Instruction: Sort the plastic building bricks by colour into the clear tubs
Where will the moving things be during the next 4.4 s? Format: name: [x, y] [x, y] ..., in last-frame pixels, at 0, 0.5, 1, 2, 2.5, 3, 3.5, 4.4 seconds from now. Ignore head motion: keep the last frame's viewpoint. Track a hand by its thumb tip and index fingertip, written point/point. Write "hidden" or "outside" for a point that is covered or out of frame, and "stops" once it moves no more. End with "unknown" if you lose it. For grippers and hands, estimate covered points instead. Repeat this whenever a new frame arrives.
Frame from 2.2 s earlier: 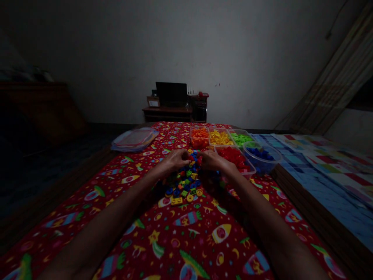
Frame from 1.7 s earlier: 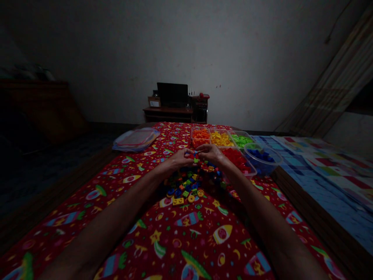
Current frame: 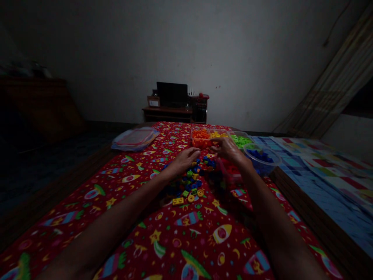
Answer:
left hand: [201, 153]/[203, 152] [213, 173]/[219, 174] [216, 172]/[218, 169] [177, 146]/[176, 150] [172, 214]/[173, 174] [189, 186]/[185, 160] [172, 170]/[178, 160] [173, 168]/[177, 163]
right hand: [210, 147]/[208, 143] [233, 142]/[230, 140] [227, 141]/[224, 141] [229, 146]/[227, 144] [224, 186]/[216, 183] [206, 180]/[197, 168] [205, 163]/[203, 161] [228, 143]/[227, 150]

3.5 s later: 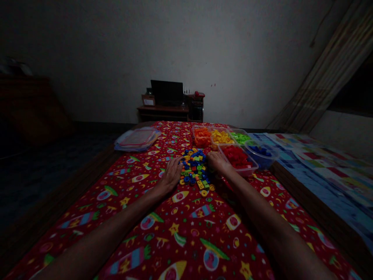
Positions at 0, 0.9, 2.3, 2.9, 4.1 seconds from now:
left hand: [180, 167]/[185, 158] [181, 166]/[183, 161] [181, 168]/[185, 163] [182, 168]/[186, 163] [189, 163]/[189, 156]
right hand: [209, 159]/[207, 158] [232, 140]/[231, 146] [243, 159]/[233, 158] [229, 148]/[222, 146] [200, 157]/[196, 156]

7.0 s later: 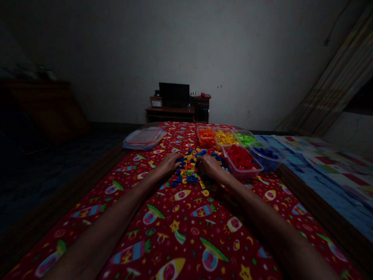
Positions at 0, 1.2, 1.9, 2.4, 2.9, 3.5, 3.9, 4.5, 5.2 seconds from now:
small bunch of blue bricks: hidden hidden hidden hidden [178, 167] [188, 164] [191, 164] [267, 140] hidden
left hand: [181, 163]/[184, 157] [196, 162]/[198, 147] [184, 165]/[186, 164] [177, 174]/[182, 169] [176, 168]/[179, 171] [192, 164]/[191, 166] [193, 161]/[194, 152] [174, 182]/[177, 174] [180, 183]/[179, 180]
right hand: [201, 163]/[199, 164] [190, 158]/[192, 157] [261, 142]/[261, 139] [194, 172]/[195, 172] [197, 172]/[196, 172] [190, 164]/[187, 162] [190, 170]/[186, 163] [263, 141]/[259, 142] [198, 184]/[196, 182]

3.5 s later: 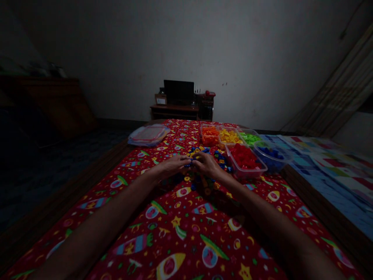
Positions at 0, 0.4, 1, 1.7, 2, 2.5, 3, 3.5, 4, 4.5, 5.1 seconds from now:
small bunch of blue bricks: [191, 162] [194, 162] [272, 140] hidden hidden hidden hidden hidden hidden hidden hidden
small bunch of blue bricks: hidden hidden hidden hidden hidden hidden [196, 162] [195, 164] [197, 165] [199, 163] [266, 136]
left hand: [194, 162]/[193, 164] [196, 159]/[197, 150] [176, 179]/[180, 171] [182, 180]/[181, 177] [177, 177]/[178, 176] [181, 173]/[185, 169] [182, 180]/[187, 176] [197, 166]/[193, 168] [196, 161]/[198, 158] [197, 154]/[196, 150] [193, 160]/[194, 158]
right hand: [193, 161]/[190, 160] [193, 168]/[189, 161] [268, 141]/[264, 141] [199, 181]/[198, 180] [193, 189]/[192, 184] [195, 175]/[195, 173] [199, 172]/[193, 166] [192, 170]/[187, 163] [191, 171]/[188, 161] [196, 167]/[191, 162] [264, 140]/[260, 134]

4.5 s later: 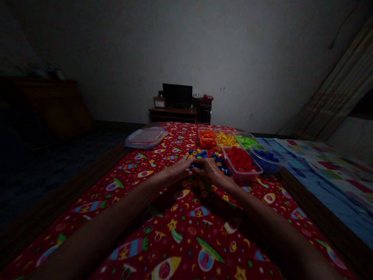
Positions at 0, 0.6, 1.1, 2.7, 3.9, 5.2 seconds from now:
small bunch of blue bricks: [196, 166] [261, 140] hidden hidden hidden hidden
left hand: [194, 157]/[194, 153] [191, 162]/[191, 160] [183, 176]/[187, 176] [184, 176]/[183, 176] [196, 165]/[199, 158] [198, 180]/[199, 180]
right hand: [193, 169]/[188, 165] [260, 143]/[256, 137] [218, 155]/[216, 161] [198, 176]/[199, 180] unknown

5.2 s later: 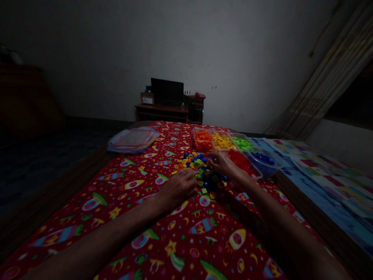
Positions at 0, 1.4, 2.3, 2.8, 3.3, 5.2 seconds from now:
left hand: [196, 189]/[198, 188] [182, 160]/[182, 162] [186, 152]/[186, 153] [184, 163]/[186, 162] [179, 158]/[182, 156] [190, 157]/[189, 152]
right hand: [209, 161]/[205, 159] [204, 158]/[200, 159] [214, 142]/[215, 145] [200, 145]/[201, 148] [195, 151]/[193, 151] [188, 160]/[187, 157]

